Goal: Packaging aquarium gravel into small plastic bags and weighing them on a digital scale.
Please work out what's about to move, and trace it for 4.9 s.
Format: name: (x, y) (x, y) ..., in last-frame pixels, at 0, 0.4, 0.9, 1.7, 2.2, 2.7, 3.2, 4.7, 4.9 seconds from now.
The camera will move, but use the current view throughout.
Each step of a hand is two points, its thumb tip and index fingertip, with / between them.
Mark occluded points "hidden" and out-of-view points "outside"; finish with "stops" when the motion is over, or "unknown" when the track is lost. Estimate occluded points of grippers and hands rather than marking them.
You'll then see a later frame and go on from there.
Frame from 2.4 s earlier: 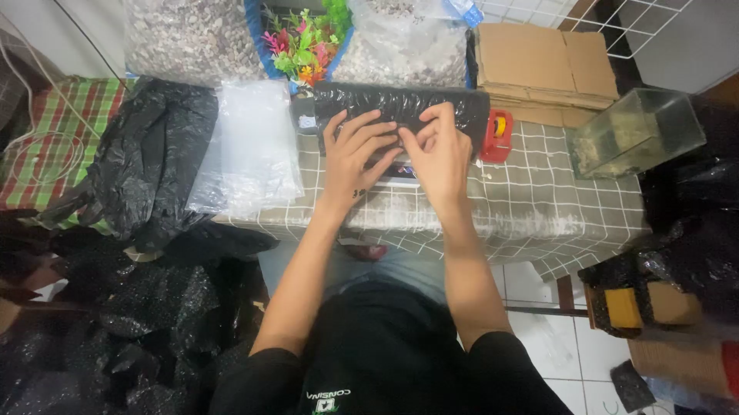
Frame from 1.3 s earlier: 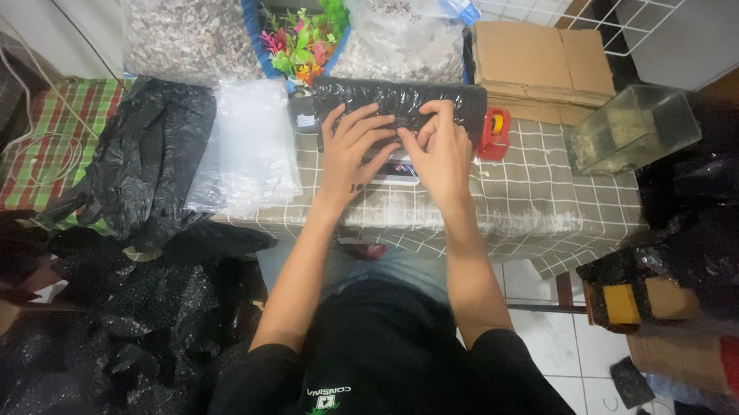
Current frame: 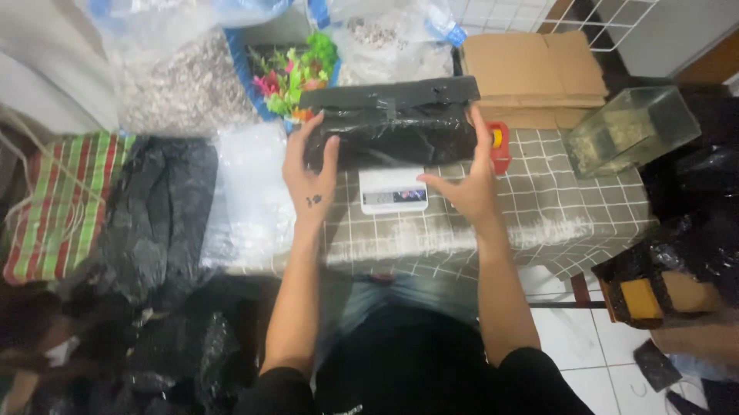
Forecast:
black plastic-wrapped parcel: (390, 123) (417, 106) (557, 108) outside outside outside hidden hidden hidden
small clear plastic bag: (248, 196) (248, 196) (248, 196) (248, 196) (248, 196) (248, 196) (248, 196) (249, 153) (254, 118)
left hand: (337, 138)/(324, 115) (380, 152)/(342, 97) (496, 171)/(453, 57) outside outside outside (501, 119)/(510, 102) (223, 158)/(230, 156) (238, 143)/(246, 140)
right hand: (413, 180)/(474, 108) (431, 152)/(514, 100) (567, 161)/(699, 149) outside outside outside (528, 118)/(523, 104) (249, 154)/(257, 91) (267, 146)/(264, 116)

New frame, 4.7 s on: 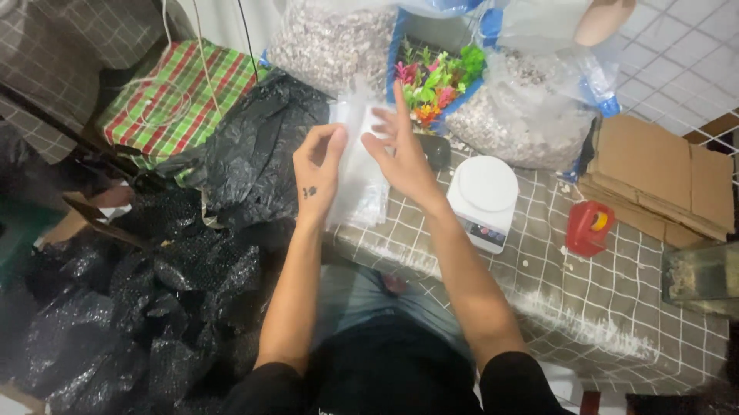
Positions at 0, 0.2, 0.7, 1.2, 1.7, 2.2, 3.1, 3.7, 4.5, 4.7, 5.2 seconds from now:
small clear plastic bag: (356, 133) (373, 104) (441, 86) (514, 116) (514, 117) (502, 101) (496, 95) (514, 105) (516, 126) (502, 126) (489, 129)
left hand: (342, 130)/(347, 130) (361, 123)/(368, 123) (446, 48)/(425, 47) (498, 80)/(482, 70) (507, 89)/(492, 64) (557, 156)/(554, 140) (537, 118)/(539, 115) (520, 117)/(526, 104) (535, 143)/(540, 107) (519, 120)/(525, 102) (514, 123)/(526, 100)
right hand: (362, 136)/(398, 84) (379, 136)/(389, 107) (487, 121)/(497, 116) (594, 118)/(617, 110) (621, 132)/(611, 136) (585, 124)/(571, 135) (539, 127)/(542, 128) (563, 129)/(575, 124) (574, 123)/(565, 131) (545, 127)/(551, 126) (539, 128)/(538, 129)

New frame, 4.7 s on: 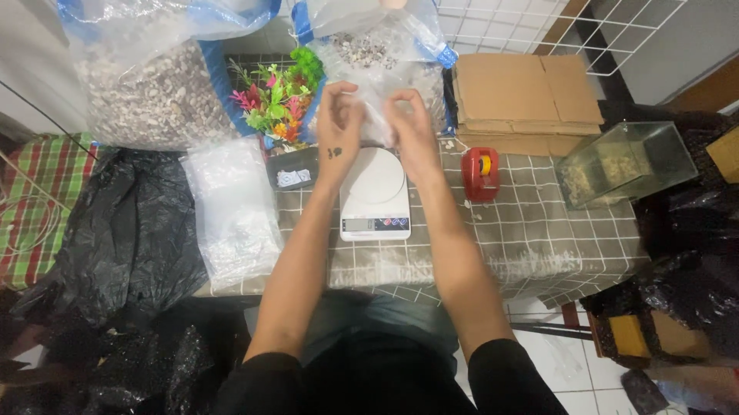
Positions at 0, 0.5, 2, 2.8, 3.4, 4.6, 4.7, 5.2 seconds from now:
small clear plastic bag: (373, 106) (366, 114) (358, 117) (361, 112) (378, 109) (344, 17) (343, 11) (350, 40)
pale pink plastic scoop: (394, 3) (394, 3) (394, 3) (394, 3) (394, 3) outside outside (409, 16)
left hand: (359, 107)/(355, 88) (353, 113)/(353, 86) (334, 100)/(332, 87) (347, 106)/(342, 99) (356, 115)/(365, 100) (328, 20)/(345, 2) (320, 13)/outside (343, 58)/(351, 23)
right hand: (386, 103)/(392, 99) (379, 108)/(379, 109) (359, 126)/(366, 105) (370, 126)/(377, 103) (383, 129)/(392, 94) outside outside (404, 15)/outside

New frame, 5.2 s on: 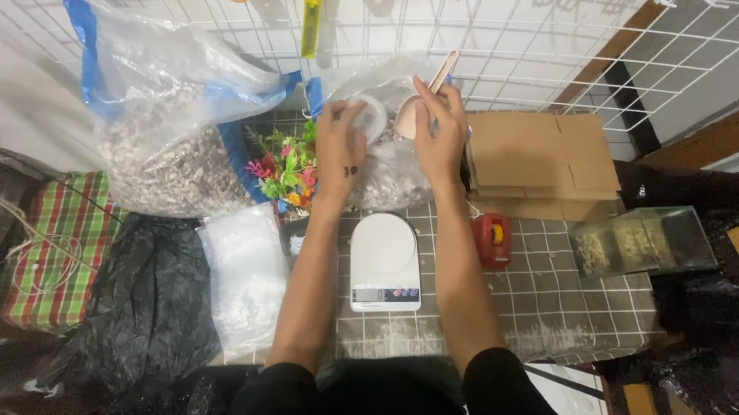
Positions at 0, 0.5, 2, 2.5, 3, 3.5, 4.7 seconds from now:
small clear plastic bag: (364, 120) (346, 127) (348, 130) (351, 128) (350, 135) (349, 128) (347, 124)
pale pink plastic scoop: (423, 100) (412, 120) (406, 123) (439, 105) (396, 111) (397, 109) (405, 121)
left hand: (356, 135)/(365, 106) (341, 131)/(344, 109) (350, 141)/(353, 117) (356, 134)/(356, 117) (363, 138)/(357, 113) (350, 131)/(349, 108) (339, 123)/(346, 109)
right hand: (418, 103)/(414, 78) (410, 111)/(442, 79) (414, 110)/(411, 125) (468, 89)/(461, 101) (410, 97)/(412, 113) (400, 105)/(402, 104) (420, 106)/(415, 119)

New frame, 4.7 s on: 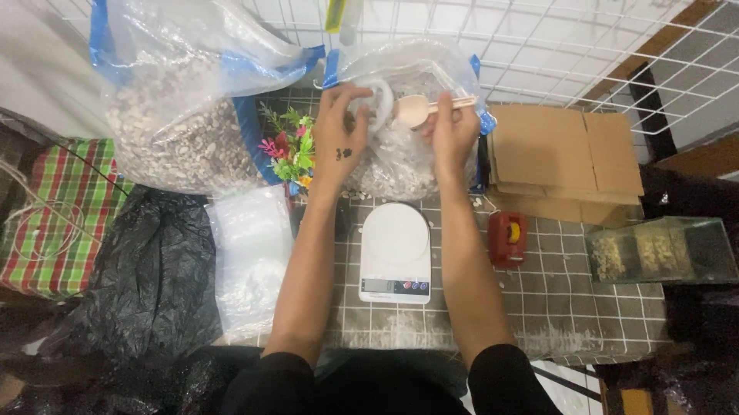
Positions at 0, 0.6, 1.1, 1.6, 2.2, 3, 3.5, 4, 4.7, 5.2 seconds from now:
pale pink plastic scoop: (428, 108) (447, 89) (440, 105) (436, 104) (438, 100) (443, 88) (419, 95) (441, 92) (461, 94) (447, 100)
left hand: (361, 105)/(371, 92) (376, 102)/(375, 79) (370, 107)/(366, 81) (361, 104)/(371, 95) (378, 113)/(372, 85) (369, 111)/(369, 87) (369, 109)/(368, 83) (367, 113)/(377, 87) (377, 118)/(392, 105) (386, 113)/(389, 102)
right hand: (446, 93)/(439, 107) (472, 80)/(463, 88) (448, 85)/(453, 99) (441, 93)/(442, 105) (459, 89)/(451, 94) (472, 79)/(460, 86) (428, 88)/(427, 91) (447, 84)/(446, 90) (468, 86)/(467, 93) (460, 87)/(460, 93)

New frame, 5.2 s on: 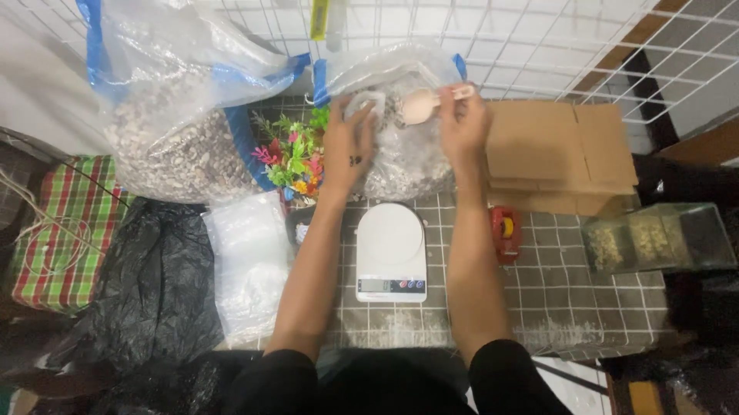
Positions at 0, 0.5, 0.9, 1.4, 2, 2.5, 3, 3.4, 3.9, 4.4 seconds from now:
small clear plastic bag: (365, 113) (360, 97) (347, 96) (353, 104) (349, 103) (354, 96) (358, 104) (352, 90) stops
pale pink plastic scoop: (432, 101) (436, 94) (401, 107) (416, 109) (407, 110) (438, 89) (381, 90) (409, 106) (407, 97) (410, 110)
left hand: (373, 117)/(375, 105) (364, 103)/(366, 95) (346, 96)/(347, 92) (346, 94)/(353, 91) (335, 112)/(341, 85) (341, 99)/(343, 77) (354, 102)/(350, 76) (337, 97)/(332, 70) stops
right hand: (444, 88)/(444, 94) (454, 81)/(450, 88) (409, 93)/(410, 102) (430, 93)/(431, 110) (423, 97)/(413, 104) (474, 82)/(455, 90) (381, 108)/(376, 97) (417, 94)/(414, 104) (413, 91)/(407, 99) (431, 90)/(415, 99)

